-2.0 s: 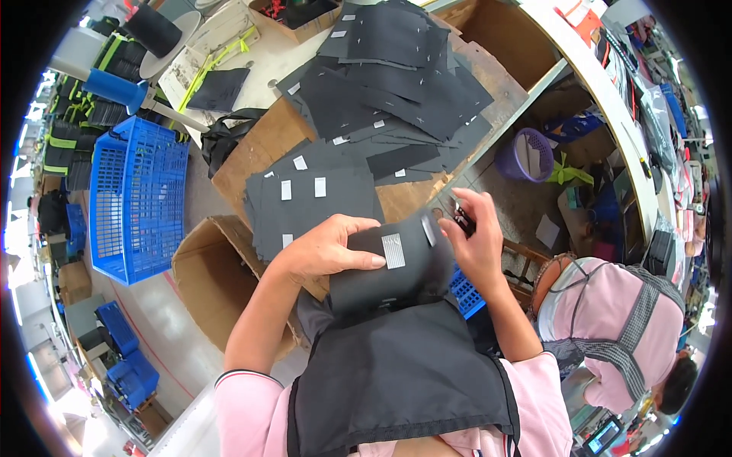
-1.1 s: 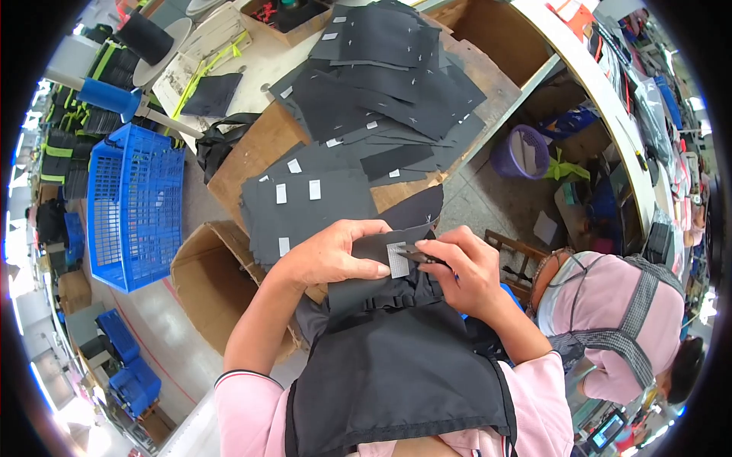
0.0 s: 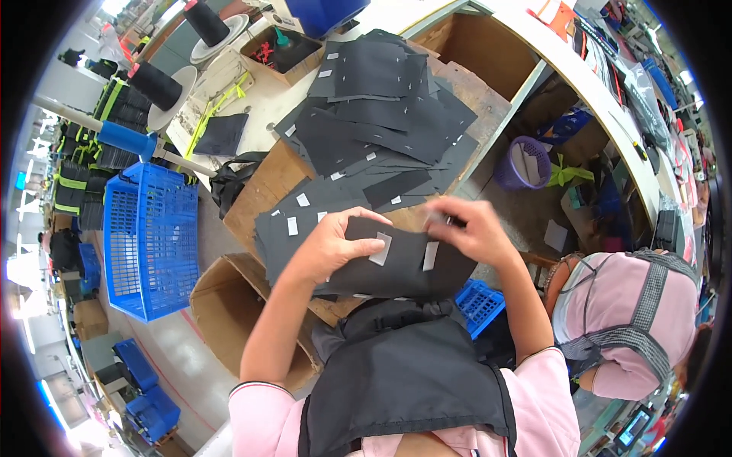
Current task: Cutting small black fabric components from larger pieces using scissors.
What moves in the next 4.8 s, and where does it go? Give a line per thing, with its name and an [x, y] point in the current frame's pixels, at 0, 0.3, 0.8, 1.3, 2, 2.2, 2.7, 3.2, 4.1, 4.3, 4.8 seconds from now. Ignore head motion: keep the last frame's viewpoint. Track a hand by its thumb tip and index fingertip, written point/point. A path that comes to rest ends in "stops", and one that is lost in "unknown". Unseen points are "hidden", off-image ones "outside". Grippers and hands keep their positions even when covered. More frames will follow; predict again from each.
small metal thread snips: [444, 219] [426, 252] [414, 256] [430, 240] [432, 249] [423, 256] [415, 263] [416, 264] [436, 185] [404, 161] [427, 163]
black fabric panel with white tabs: [398, 263] [376, 254] [378, 265] [383, 267] [381, 272] [382, 276] [371, 292] [369, 293] [332, 251] [318, 238] [318, 238]
left hand: [385, 248]/[388, 221] [390, 251]/[381, 216] [391, 267]/[386, 226] [385, 265]/[396, 243] [378, 244]/[385, 246] [386, 246]/[391, 249] [388, 261]/[393, 263] [391, 263]/[394, 266] [308, 234]/[299, 226] [289, 237]/[265, 227] [363, 201]/[326, 161]
right hand: [437, 231]/[426, 211] [418, 262]/[423, 239] [418, 261]/[416, 244] [424, 254]/[419, 230] [423, 257]/[432, 236] [424, 263]/[430, 243] [427, 271]/[422, 254] [429, 271]/[424, 254] [428, 195]/[435, 178] [405, 166]/[410, 143] [430, 164]/[427, 162]

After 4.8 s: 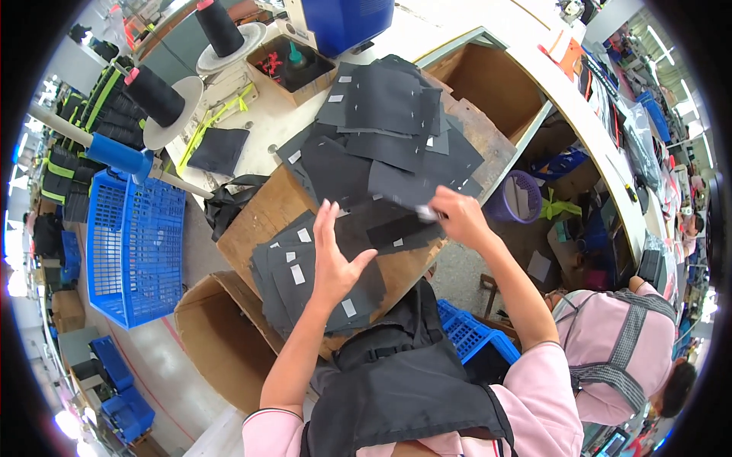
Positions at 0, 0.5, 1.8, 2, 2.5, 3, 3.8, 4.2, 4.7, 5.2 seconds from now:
small metal thread snips: [436, 213] [445, 278] [422, 311] [422, 313] [419, 312] [418, 315] [446, 287] [425, 315] [423, 313] [423, 308]
black fabric panel with white tabs: [403, 187] [394, 298] [381, 337] [381, 337] [381, 341] [379, 338] [400, 337] [392, 345] stops
left hand: [372, 249]/[338, 206] [394, 271]/[398, 275] [403, 299]/[395, 306] [403, 299]/[393, 308] [402, 303]/[389, 312] [401, 302]/[395, 306] [393, 298]/[389, 296] [391, 301]/[391, 303] [398, 305]/[399, 308] [397, 301]/[399, 305]
right hand: [438, 213]/[436, 211] [432, 287]/[447, 262] [440, 314]/[432, 306] [434, 318]/[428, 307] [436, 320]/[427, 308] [431, 321]/[427, 310] [429, 306]/[434, 294] [426, 321]/[431, 307] [433, 319]/[433, 307] [432, 319]/[431, 306]

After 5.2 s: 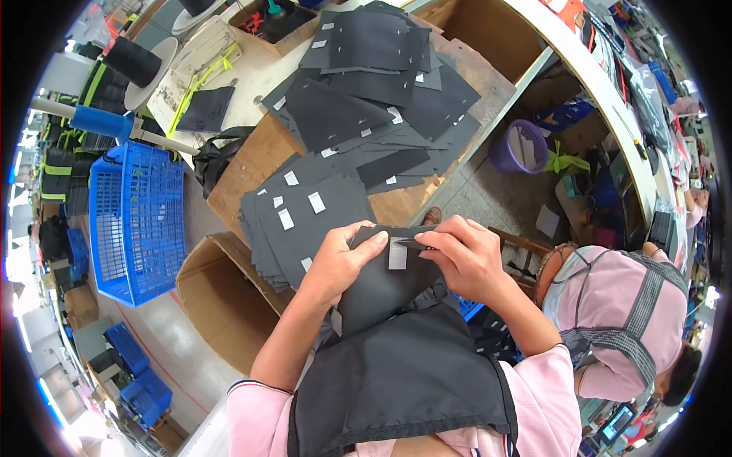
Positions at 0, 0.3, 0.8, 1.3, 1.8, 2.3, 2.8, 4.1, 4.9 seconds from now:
small metal thread snips: [415, 242] [436, 237] [449, 210] [430, 223] [414, 249] [424, 246] [412, 243] [415, 248] [385, 116]
black fabric panel with white tabs: [380, 281] [381, 258] [380, 201] [369, 274] [376, 276] [375, 278] [382, 276] [386, 276] [307, 230]
left hand: [385, 234]/[389, 241] [358, 212]/[357, 212] [301, 238]/[260, 210] [381, 245]/[379, 238] [385, 255]/[385, 244] [383, 253]/[384, 243] [380, 251]/[384, 241] [389, 255]/[384, 245] [298, 218]/[274, 183]
right hand: [428, 256]/[424, 238] [436, 245]/[439, 232] [421, 217]/[417, 207] [412, 236]/[424, 211] [416, 256]/[417, 239] [417, 252]/[423, 237] [418, 253]/[419, 234] [419, 254]/[422, 238] [393, 122]/[390, 109]

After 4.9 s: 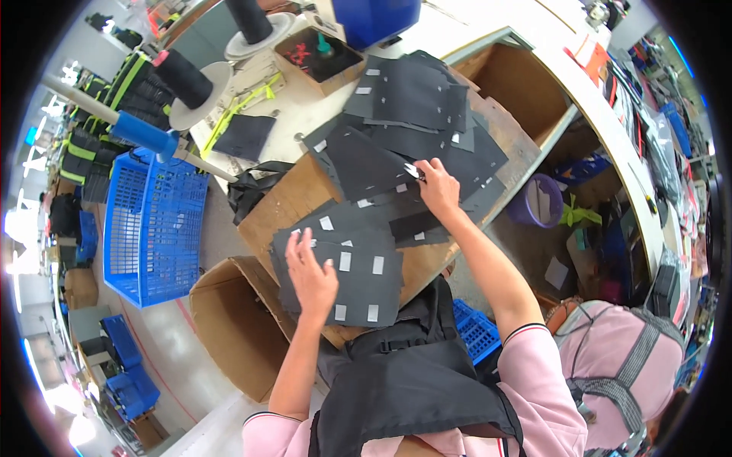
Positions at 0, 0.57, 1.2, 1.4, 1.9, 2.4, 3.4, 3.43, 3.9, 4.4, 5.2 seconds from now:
small metal thread snips: [415, 173] [468, 234] [490, 293] [447, 307] [452, 311] [445, 321] [464, 288] [462, 285] [430, 312] [432, 312] [445, 281]
black fabric panel with white tabs: [366, 166] [426, 260] [395, 317] [395, 322] [397, 328] [395, 331] [400, 332] [403, 328] [399, 312] [400, 313] [399, 273]
left hand: [326, 263]/[308, 230] [435, 276]/[417, 224] [414, 297]/[416, 292] [413, 297]/[415, 291] [413, 302]/[416, 300] [411, 303]/[416, 309] [404, 336]/[407, 316] [404, 333]/[407, 315] [404, 321]/[406, 305] [404, 324]/[406, 309] [390, 294]/[393, 279]
right hand: [422, 180]/[420, 167] [463, 243]/[468, 245] [465, 291]/[481, 278] [444, 316]/[454, 297] [451, 319]/[456, 304] [455, 327]/[453, 314] [444, 299]/[454, 291] [443, 297]/[454, 287] [434, 319]/[435, 302] [437, 317]/[437, 304] [437, 290]/[419, 284]

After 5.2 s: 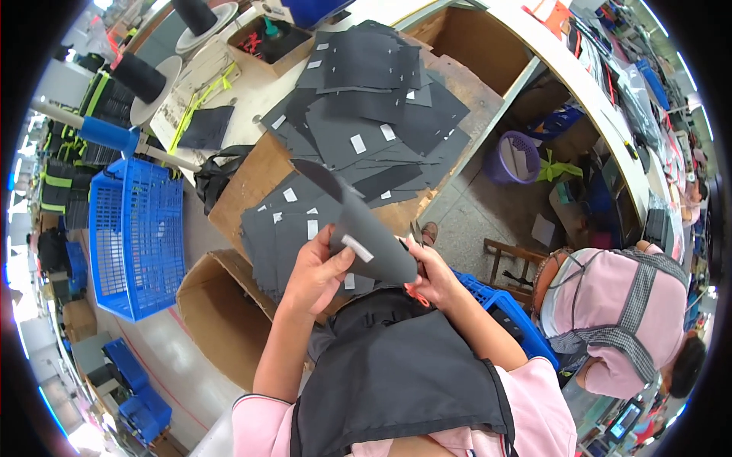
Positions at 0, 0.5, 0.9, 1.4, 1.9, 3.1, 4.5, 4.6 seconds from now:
small metal thread snips: [416, 234] [412, 257] [434, 229] [399, 261] [403, 267] [410, 257] [405, 261] [414, 272]
black fabric panel with white tabs: [364, 228] [372, 278] [368, 276] [360, 287] [360, 287] [357, 294] [367, 295] [367, 294]
left hand: [352, 247]/[355, 232] [311, 224]/[304, 194] [377, 245]/[375, 242] [369, 238]/[368, 251] [371, 243]/[370, 259] [370, 249]/[367, 264] [377, 255]/[378, 263] [379, 254]/[379, 261]
right hand: [408, 244]/[391, 242] [404, 269]/[383, 254] [422, 236]/[421, 208] [405, 268]/[405, 251] [410, 275]/[409, 259] [414, 268]/[415, 253] [416, 275]/[414, 258] [419, 278]/[417, 262]

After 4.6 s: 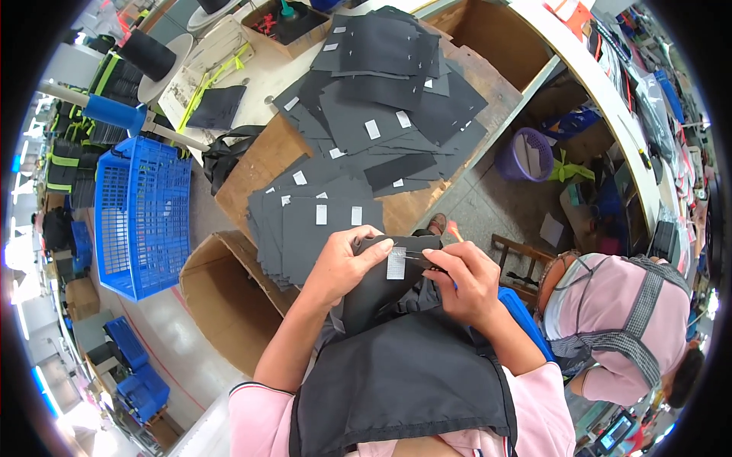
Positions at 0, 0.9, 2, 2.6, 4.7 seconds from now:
small metal thread snips: [426, 263] [431, 191] [422, 130] [414, 223] [426, 245]
black fabric panel with white tabs: [375, 283] [320, 237] [306, 229] stops
black fabric panel with white tabs: [381, 91] [381, 91] [382, 125] [378, 239] [376, 271]
left hand: [390, 241]/[389, 249] [304, 210]/[282, 189] [375, 194]/[353, 145] [375, 206]/[383, 205] [382, 227]/[384, 227]
right hand: [430, 270]/[430, 253] [419, 201]/[426, 187] [400, 135]/[411, 141] [406, 234]/[414, 199] [427, 250]/[430, 229]

